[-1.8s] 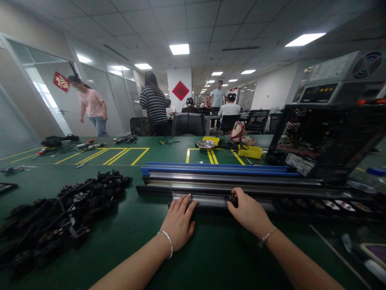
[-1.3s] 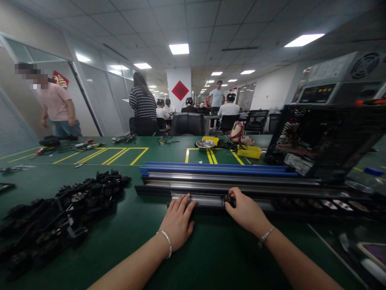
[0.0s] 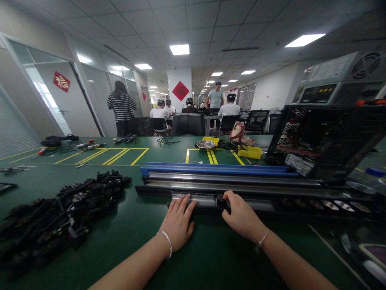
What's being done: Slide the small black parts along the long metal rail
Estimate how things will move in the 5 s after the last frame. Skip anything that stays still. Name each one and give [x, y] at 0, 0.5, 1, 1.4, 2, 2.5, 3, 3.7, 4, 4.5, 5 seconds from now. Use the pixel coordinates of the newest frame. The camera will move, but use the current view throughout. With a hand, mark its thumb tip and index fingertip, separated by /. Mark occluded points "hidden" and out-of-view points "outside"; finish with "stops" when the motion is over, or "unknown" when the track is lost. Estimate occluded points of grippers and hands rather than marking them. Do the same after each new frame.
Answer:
small black plastic part with metal plate: [222, 201] [215, 200] [209, 199] [206, 199] [203, 199] [201, 198] [198, 198] [196, 198] [193, 196] [190, 196] [184, 195]
left hand: [190, 221]/[196, 202] [191, 221]/[197, 202] [189, 221]/[196, 202] [191, 221]/[196, 201] [193, 223]/[201, 203] [195, 222]/[203, 201] [200, 221]/[206, 195] [197, 217]/[203, 195] [195, 215]/[200, 197] [201, 219]/[199, 196] [196, 213]/[191, 195]
right hand: [228, 210]/[223, 201] [224, 214]/[217, 203] [219, 218]/[211, 204] [218, 219]/[209, 204] [218, 220]/[206, 205] [217, 219]/[204, 203] [216, 221]/[201, 203] [214, 219]/[204, 202] [216, 219]/[206, 204] stops

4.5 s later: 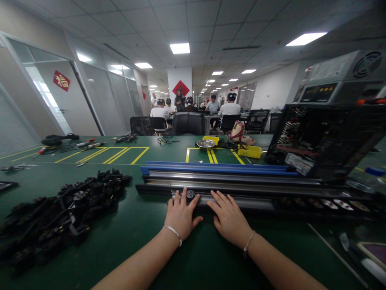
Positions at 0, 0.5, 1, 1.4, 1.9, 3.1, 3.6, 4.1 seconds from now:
small black plastic part with metal plate: [190, 195] [184, 194] [179, 194] [176, 194] [175, 193] [161, 195] [115, 175] hidden
left hand: [201, 218]/[198, 194] [196, 211]/[191, 194] [191, 209]/[186, 193] [189, 206]/[183, 193] [189, 207]/[183, 190] [173, 201]/[166, 192] [129, 178]/[122, 174] [120, 185]/[112, 183]

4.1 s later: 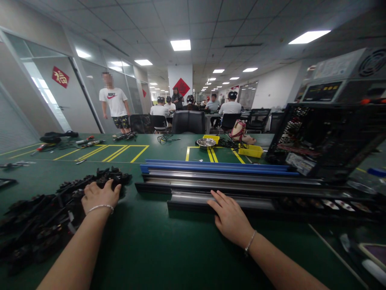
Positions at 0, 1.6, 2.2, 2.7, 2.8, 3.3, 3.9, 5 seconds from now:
small black plastic part with metal plate: [286, 201] hidden hidden hidden hidden hidden hidden [251, 197]
left hand: [120, 183]/[111, 181] [199, 217]/[198, 199] stops
right hand: [218, 215]/[207, 203] [271, 195]/[276, 194] [277, 198]/[277, 201] [269, 197]/[272, 202] [269, 198]/[271, 202] [263, 197]/[266, 202] [257, 196]/[261, 197] [250, 200]/[253, 198]

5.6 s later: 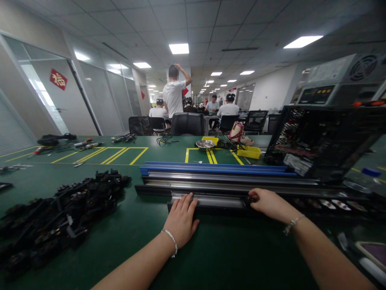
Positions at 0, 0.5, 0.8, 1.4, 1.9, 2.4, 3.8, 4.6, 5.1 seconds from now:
small black plastic part with metal plate: [252, 199] [245, 200] [239, 200] [234, 200] [232, 200] [229, 200] [223, 200] [219, 200] [217, 200]
right hand: [253, 204]/[247, 197] [249, 205]/[242, 196] [245, 205]/[238, 196] [238, 204]/[232, 194] [237, 203]/[231, 194] [233, 203]/[229, 193] [226, 202]/[225, 199] [227, 203]/[222, 198] [227, 205]/[220, 197]

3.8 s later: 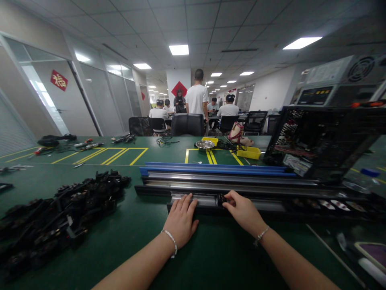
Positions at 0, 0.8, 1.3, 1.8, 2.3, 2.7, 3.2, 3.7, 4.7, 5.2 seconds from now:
small black plastic part with metal plate: [222, 201] [219, 200] [217, 200] [214, 199] [212, 199] [210, 199] [207, 199] [206, 199] [203, 199] [201, 199]
right hand: [226, 203]/[224, 200] [226, 204]/[221, 198] [226, 205]/[219, 197] [225, 206]/[218, 197] [223, 208]/[215, 196] [222, 211]/[213, 197] [222, 214]/[211, 196] [221, 215]/[210, 196] [219, 217]/[207, 196] [218, 217]/[206, 196]

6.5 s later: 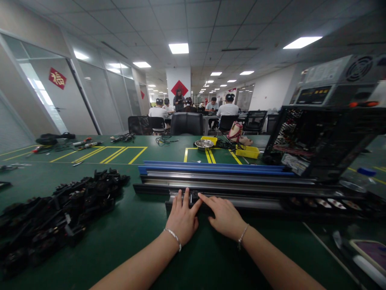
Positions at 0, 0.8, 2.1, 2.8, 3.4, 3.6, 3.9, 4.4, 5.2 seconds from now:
small black plastic part with metal plate: [194, 197] [190, 195] [180, 193] [174, 193] [170, 193] [170, 193] [170, 193] [169, 193] [166, 192]
left hand: [196, 218]/[202, 197] [195, 215]/[197, 196] [187, 214]/[187, 193] [181, 211]/[180, 192] [177, 210]/[176, 193] [176, 211]/[176, 193] [176, 211]/[176, 192] [178, 211]/[176, 190] [180, 202]/[173, 189]
right hand: [212, 217]/[199, 194] [210, 213]/[205, 202] [210, 214]/[207, 205] stops

